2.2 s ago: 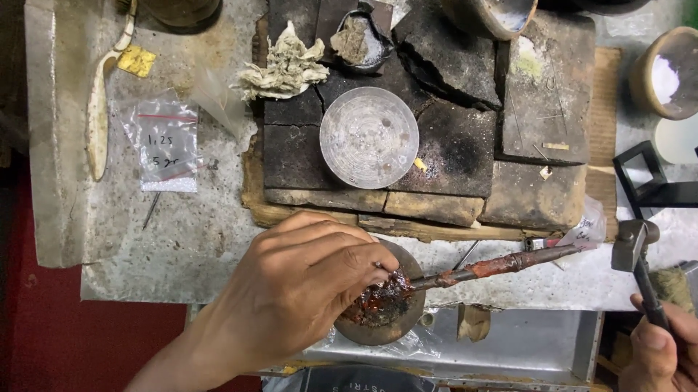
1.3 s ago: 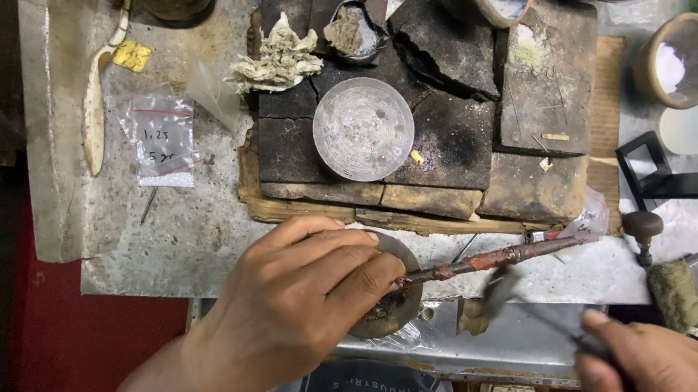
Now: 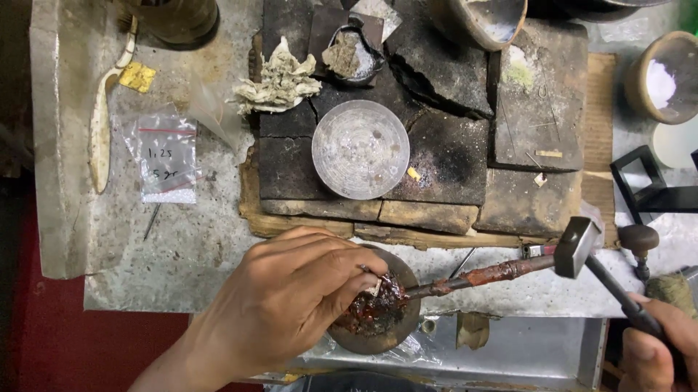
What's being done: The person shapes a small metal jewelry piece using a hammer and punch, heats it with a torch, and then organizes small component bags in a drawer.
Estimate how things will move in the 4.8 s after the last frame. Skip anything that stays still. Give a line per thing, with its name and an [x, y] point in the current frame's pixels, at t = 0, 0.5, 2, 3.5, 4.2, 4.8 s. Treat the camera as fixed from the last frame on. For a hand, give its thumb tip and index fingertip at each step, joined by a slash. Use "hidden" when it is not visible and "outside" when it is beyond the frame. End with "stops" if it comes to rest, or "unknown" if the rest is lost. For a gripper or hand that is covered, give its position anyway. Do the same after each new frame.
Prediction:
small metal hammer with black grip: [606, 281] [601, 267] [630, 261] [616, 275] [601, 281] [445, 338]
round pitch holder with stick handle and jewelry piece: [390, 298] [389, 294] [374, 295] [376, 299] [375, 299] [383, 295]
left hand: [367, 278]/[374, 266] [370, 274]/[375, 265] [360, 268]/[361, 267] [357, 273]/[361, 275] [358, 278]/[364, 279] [347, 291]/[363, 279]
right hand: [647, 330]/[625, 302] [633, 309]/[624, 290] [642, 295]/[620, 297] [636, 308]/[609, 305] [625, 315]/[601, 314] [506, 374]/[533, 313]

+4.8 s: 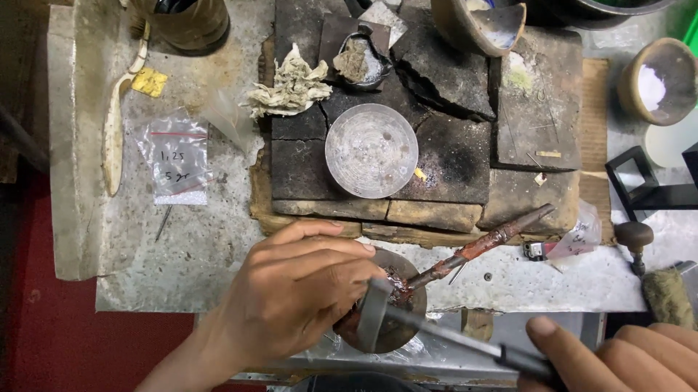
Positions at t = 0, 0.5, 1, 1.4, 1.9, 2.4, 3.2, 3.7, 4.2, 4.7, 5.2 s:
small metal hammer with black grip: [453, 335] [446, 321] [482, 322] [478, 327] [478, 331] [477, 319] [498, 309] [479, 319] [572, 282] [612, 261] [620, 263]
round pitch holder with stick handle and jewelry piece: [398, 292] [395, 299] [392, 300] [388, 301] [388, 300] [387, 300] [391, 301] [388, 308] [394, 298] [396, 291] [397, 288]
left hand: [363, 289]/[378, 278] [373, 291]/[367, 281] [381, 286]/[384, 275] [379, 283]/[381, 279] [382, 287]/[381, 281] [383, 285]/[386, 273] [387, 281]/[380, 276] [386, 284]/[382, 283] [362, 283]/[375, 272] [360, 278]/[372, 267] [362, 276]/[373, 267]
right hand: [513, 370]/[537, 309] [511, 364]/[522, 309] [553, 350]/[557, 300] [550, 349]/[550, 302] [539, 366]/[545, 307] [538, 346]/[546, 299] [568, 349]/[554, 301] [542, 353]/[538, 298] [621, 307]/[604, 316] [631, 296]/[614, 280] [615, 290]/[601, 280]

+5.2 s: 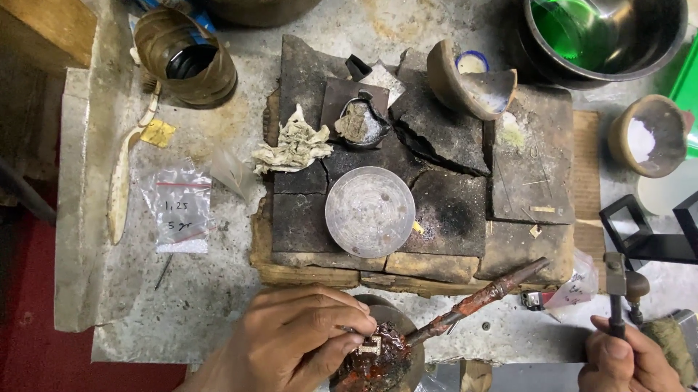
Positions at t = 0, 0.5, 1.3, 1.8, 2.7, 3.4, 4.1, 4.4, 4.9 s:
small metal hammer with black grip: [616, 305] [618, 298] [614, 295] [609, 314] [644, 320] [639, 309] [627, 324] stops
round pitch holder with stick handle and jewelry piece: [390, 347] [389, 347] [388, 348] [387, 348] [377, 342] [365, 335] [348, 295] [332, 334] [338, 340]
thin steel punch: [350, 329] [348, 329] [349, 326] [321, 329] hidden hidden hidden [115, 356] [173, 275]
left hand: [356, 335]/[367, 324] [351, 338]/[362, 327] [346, 340]/[357, 329] [323, 341]/[342, 334] outside/[344, 346] outside/[345, 391] outside [126, 379]/outside [138, 317]/[141, 273]
right hand: [612, 333]/[598, 321] [614, 323]/[601, 314] [613, 321]/[598, 313] [611, 333]/[610, 326] [656, 353]/[666, 358] [654, 351]/[669, 344] [531, 343]/[542, 337] [504, 353]/[511, 344] [514, 362]/[523, 350]

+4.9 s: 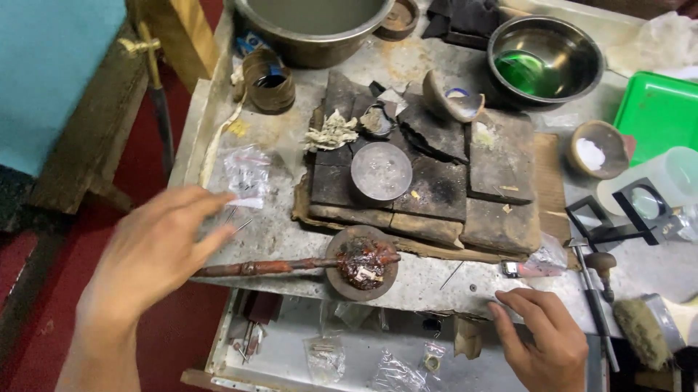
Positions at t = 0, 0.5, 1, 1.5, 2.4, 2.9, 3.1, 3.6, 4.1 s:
zip bag of tiny stones marked 1.25, 5 gr: [246, 177] [246, 177] [259, 176] [230, 172] [345, 214] [355, 211] [355, 210] [348, 215] [329, 252]
left hand: [226, 223]/[229, 199] [196, 280]/[186, 252] [268, 186]/[237, 133] [248, 179]/[237, 155] [345, 222]/[356, 137] [353, 219]/[363, 133] [354, 219]/[362, 130] [353, 222]/[357, 130] [324, 267]/[326, 213]
right hand: [493, 305]/[500, 295] [507, 300]/[511, 295] [498, 300]/[499, 293] [445, 267]/[452, 257] [406, 225]/[395, 177] [401, 212]/[385, 176] [400, 214]/[381, 176] [383, 231]/[355, 196] [345, 264]/[341, 252]

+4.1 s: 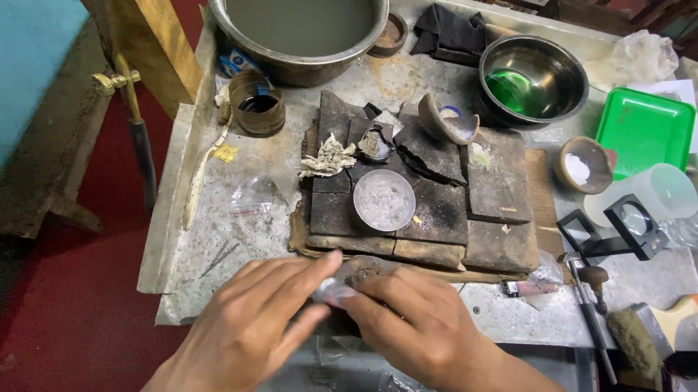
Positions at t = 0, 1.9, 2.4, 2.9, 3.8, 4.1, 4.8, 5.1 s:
zip bag of tiny stones marked 1.25, 5 gr: [333, 291] hidden hidden hidden outside outside [274, 250] [236, 196]
right hand: [355, 310]/[349, 297] outside outside outside outside outside [531, 327]/[534, 328] [547, 285]/[554, 251]

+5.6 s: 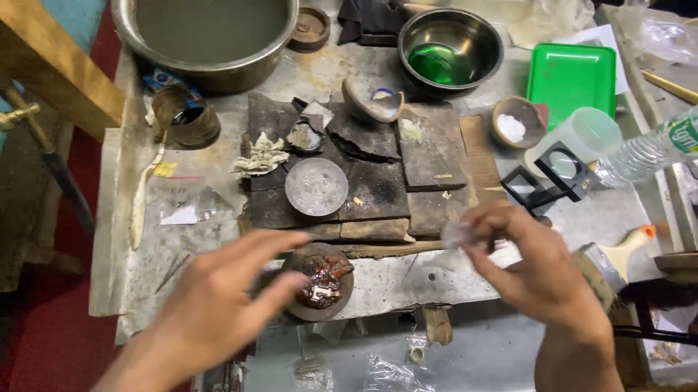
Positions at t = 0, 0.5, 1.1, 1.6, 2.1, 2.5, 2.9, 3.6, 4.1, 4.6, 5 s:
small crumpled clear zip bag: [467, 240] [339, 300] [308, 283] [301, 266] [303, 256] [297, 275] [305, 263] [300, 277] [319, 231] [279, 223] [277, 225]
left hand: [301, 286]/[305, 234] [323, 320]/[314, 283] [295, 295]/[296, 277] [296, 275]/[281, 261] [295, 273]/[290, 258] [296, 280]/[301, 269] [284, 269]/[295, 263] [272, 295]/[285, 280] [315, 279]/[294, 202] [293, 244]/[274, 200] [288, 243]/[272, 202]
right hand: [464, 251]/[478, 237] [331, 303]/[324, 288] [305, 304]/[311, 284] [311, 262]/[308, 255] [311, 281]/[320, 252] [310, 278]/[320, 263] [323, 281]/[321, 249] [350, 299]/[344, 279] [328, 254]/[326, 236] [366, 185]/[335, 172] [342, 194]/[302, 175]

